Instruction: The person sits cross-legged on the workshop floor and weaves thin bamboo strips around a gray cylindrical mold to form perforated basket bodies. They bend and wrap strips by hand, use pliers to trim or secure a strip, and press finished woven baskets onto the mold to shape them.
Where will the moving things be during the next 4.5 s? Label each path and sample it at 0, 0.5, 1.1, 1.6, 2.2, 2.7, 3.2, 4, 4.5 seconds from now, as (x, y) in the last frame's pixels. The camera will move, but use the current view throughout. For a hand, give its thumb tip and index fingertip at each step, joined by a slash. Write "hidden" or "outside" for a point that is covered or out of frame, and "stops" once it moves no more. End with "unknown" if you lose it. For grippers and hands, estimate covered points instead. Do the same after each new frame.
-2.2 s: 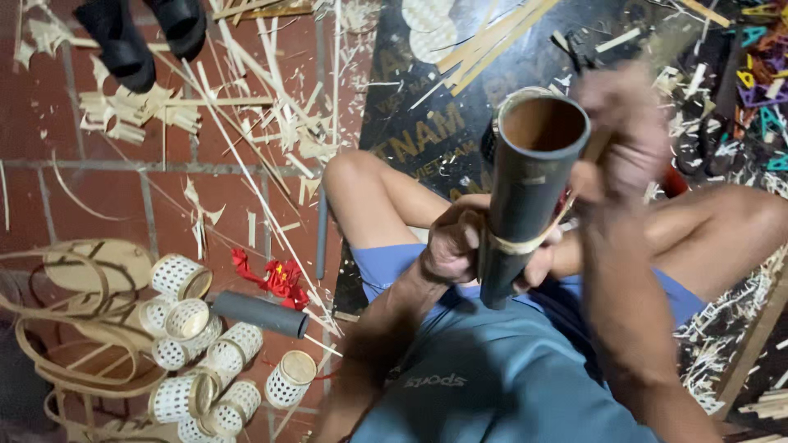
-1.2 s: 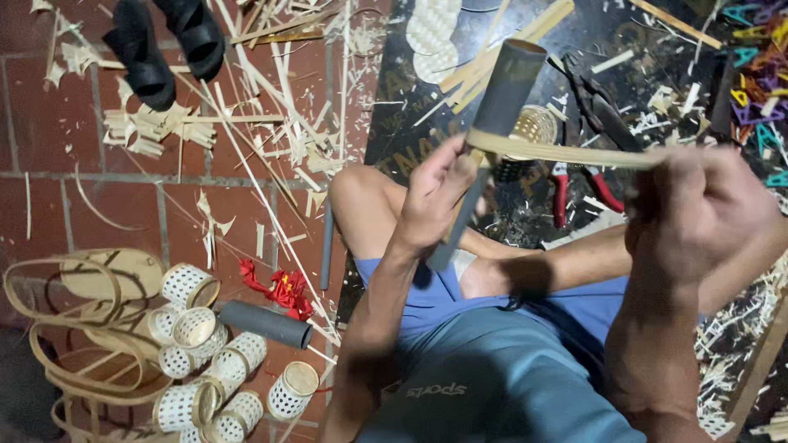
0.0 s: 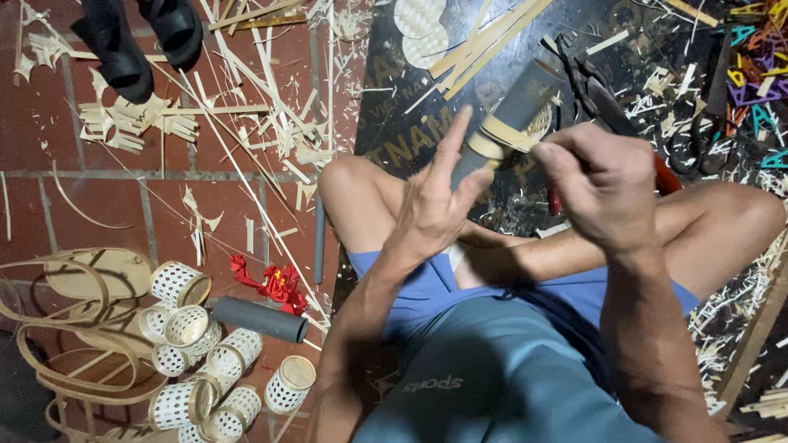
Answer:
gray cylindrical pipe mold: (499, 135) (524, 221) (415, 177) (355, 196) (392, 177) (498, 140) (499, 176) (467, 142) (481, 141)
thin bamboo strip: (505, 135) (520, 225) (447, 91) (410, 97) stops
thin bamboo strip: hidden hidden hidden (485, 47) outside (632, 138) (619, 184) (598, 144) (591, 167)
left hand: (487, 177)/(470, 118) (478, 216)/(535, 240) (409, 183)/(415, 151) (329, 192)/(358, 174) (378, 171)/(399, 164) (492, 179)/(493, 130) (468, 214)/(503, 177) (445, 199)/(469, 156) (457, 202)/(479, 156)
right hand: (541, 150)/(542, 159) (548, 208)/(561, 126) (438, 174)/(441, 143) (492, 40)/(497, 44) outside (643, 133)/(636, 138) (654, 176)/(630, 189) (667, 136)/(649, 133) (655, 153)/(638, 158)

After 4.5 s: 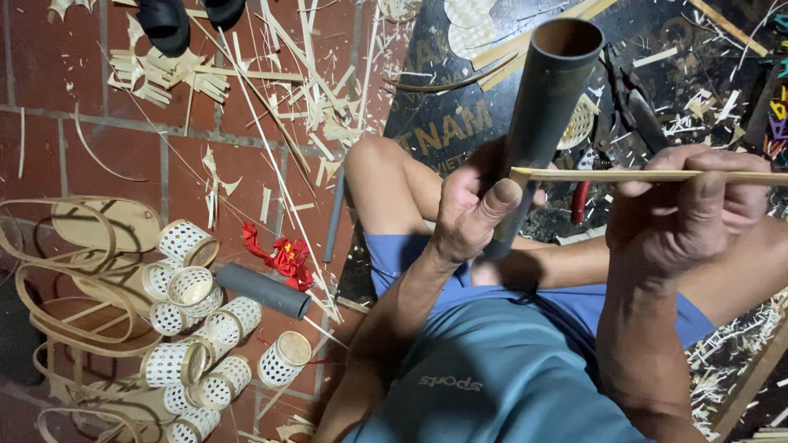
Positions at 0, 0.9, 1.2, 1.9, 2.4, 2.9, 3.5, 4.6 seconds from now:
gray cylindrical pipe mold: (538, 135) (574, 155) (525, 121) (542, 220) (549, 154) (562, 217) (504, 220) (421, 220)
thin bamboo strip: (646, 176) (437, 124) (552, 170) (554, 239) (564, 169) (573, 223) (502, 216) (454, 83)
left hand: (506, 193)/(528, 152) (522, 212)/(532, 176) (511, 150)/(509, 94) (488, 216)/(593, 235) (526, 180)/(542, 126) (526, 228)/(558, 221) (469, 215)/(496, 226) (400, 196)/(434, 197)
right hand: (713, 171)/(692, 175) (580, 105)/(559, 109) (545, 160)/(555, 149) (611, 212)/(558, 192) (542, 187)/(567, 180) (582, 226)/(589, 168) (498, 205)/(503, 166) (522, 54)/(534, 45)

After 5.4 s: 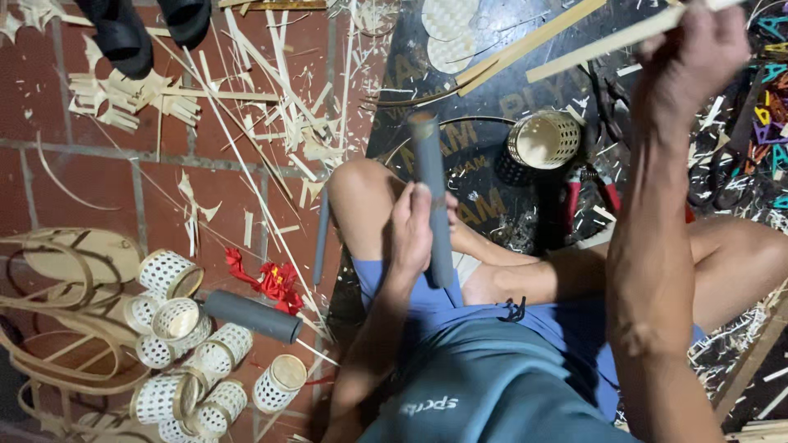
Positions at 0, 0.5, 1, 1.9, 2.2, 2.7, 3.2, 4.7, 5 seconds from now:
gray cylindrical pipe mold: (432, 199) (502, 172) (523, 181) (493, 298) (489, 185) (492, 194) (528, 323) (406, 229) (374, 235)
thin bamboo strip: (634, 34) (635, 178) (645, 245) (501, 340) (384, 198) (555, 218) (522, 352) (429, 220) (469, 135)
left hand: (421, 186)/(439, 192) (500, 199)/(503, 171) (524, 223)/(516, 190) (490, 308)/(535, 306) (481, 229)/(480, 187) (478, 210)/(488, 174) (517, 327)/(542, 344) (406, 227)/(415, 217) (352, 222)/(375, 218)
right hand: (689, 1)/(685, 8) (700, 196)/(694, 181) (703, 261)/(698, 250) (542, 279)/(489, 279) (456, 210)/(446, 171) (639, 248)/(634, 248) (546, 266)/(515, 265) (434, 240)/(429, 199) (405, 213)/(412, 205)

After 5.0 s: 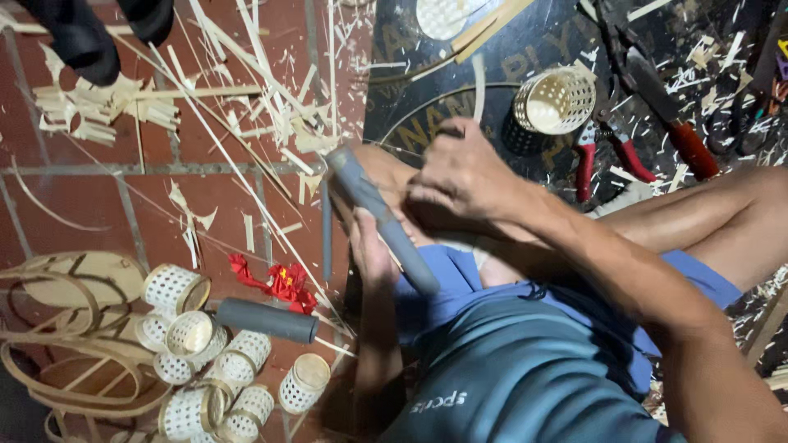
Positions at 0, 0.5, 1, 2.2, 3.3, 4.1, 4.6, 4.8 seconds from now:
gray cylindrical pipe mold: (383, 221) (402, 211) (426, 190) (539, 179) (510, 164) (593, 288) (560, 175) (578, 218)
thin bamboo strip: (478, 98) (451, 87) stops
thin bamboo strip: hidden (512, 6) outside (747, 291) (529, 210) (644, 348) (638, 209) (605, 246)
left hand: (358, 210)/(382, 203) (377, 190)/(400, 176) (402, 165)/(422, 150) (538, 211)/(539, 187) (502, 195)/(496, 151) (572, 308)/(595, 336) (541, 204)/(569, 144) (561, 249)/(563, 198)
right hand: (416, 194)/(422, 184) outside outside (669, 246)/(662, 230) (589, 201)/(600, 201) (600, 221)/(555, 232) (587, 209)/(594, 214) (596, 215)/(621, 200)

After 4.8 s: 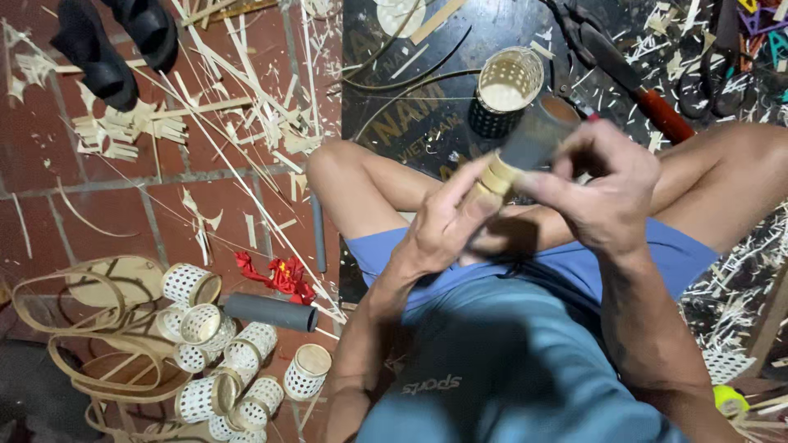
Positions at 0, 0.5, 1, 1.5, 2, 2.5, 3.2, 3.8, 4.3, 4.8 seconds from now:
gray cylindrical pipe mold: (505, 172) (476, 227) (340, 195) (383, 195) (386, 185) (419, 177) (463, 137) (521, 114) (501, 162) (541, 279)
thin bamboo strip: (495, 181) (462, 224) (349, 182) (418, 69) (425, 80) stops
thin bamboo strip: hidden hidden hidden hidden hidden outside outside (670, 167) (616, 252) (520, 301)
left hand: (489, 202)/(493, 156) (447, 230)/(478, 211) (313, 186)/(343, 159) (362, 175)/(386, 167) (363, 160)/(391, 164) (395, 144)/(420, 135) (461, 115)/(470, 116) (536, 158)/(495, 92) (483, 182)/(518, 167) (495, 297)/(554, 303)
right hand: (526, 170)/(552, 153) (464, 211)/(466, 168) (375, 181)/(373, 157) (444, 27)/(435, 24) unknown

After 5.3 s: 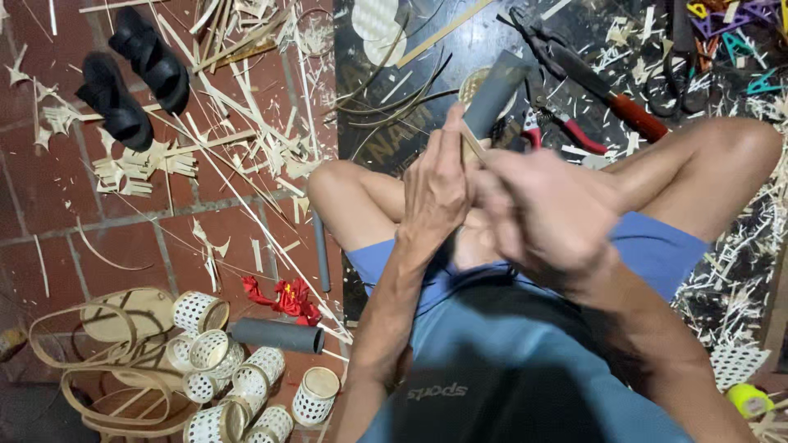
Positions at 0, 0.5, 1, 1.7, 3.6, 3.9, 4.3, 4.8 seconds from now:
gray cylindrical pipe mold: (474, 129) (528, 238) (474, 147) (487, 226) (406, 164) (458, 107) (481, 106) (459, 156)
thin bamboo strip: (475, 148) (521, 249) (471, 142) (464, 221) (473, 7) (473, 7) (473, 7) hidden
thin bamboo strip: (443, 33) (443, 33) (443, 33) (443, 33) hidden (596, 82) (596, 129) (555, 197)
left hand: (469, 151)/(455, 102) (482, 248)/(563, 247) (468, 169)/(462, 113) (456, 249)/(501, 240) (402, 140)/(408, 140) (474, 135)/(440, 94) (494, 150)/(454, 101) (438, 167)/(475, 160)
right hand: (506, 182)/(506, 170) (488, 182)/(474, 199) (480, 152)/(496, 152) (484, 222)/(483, 179) unknown

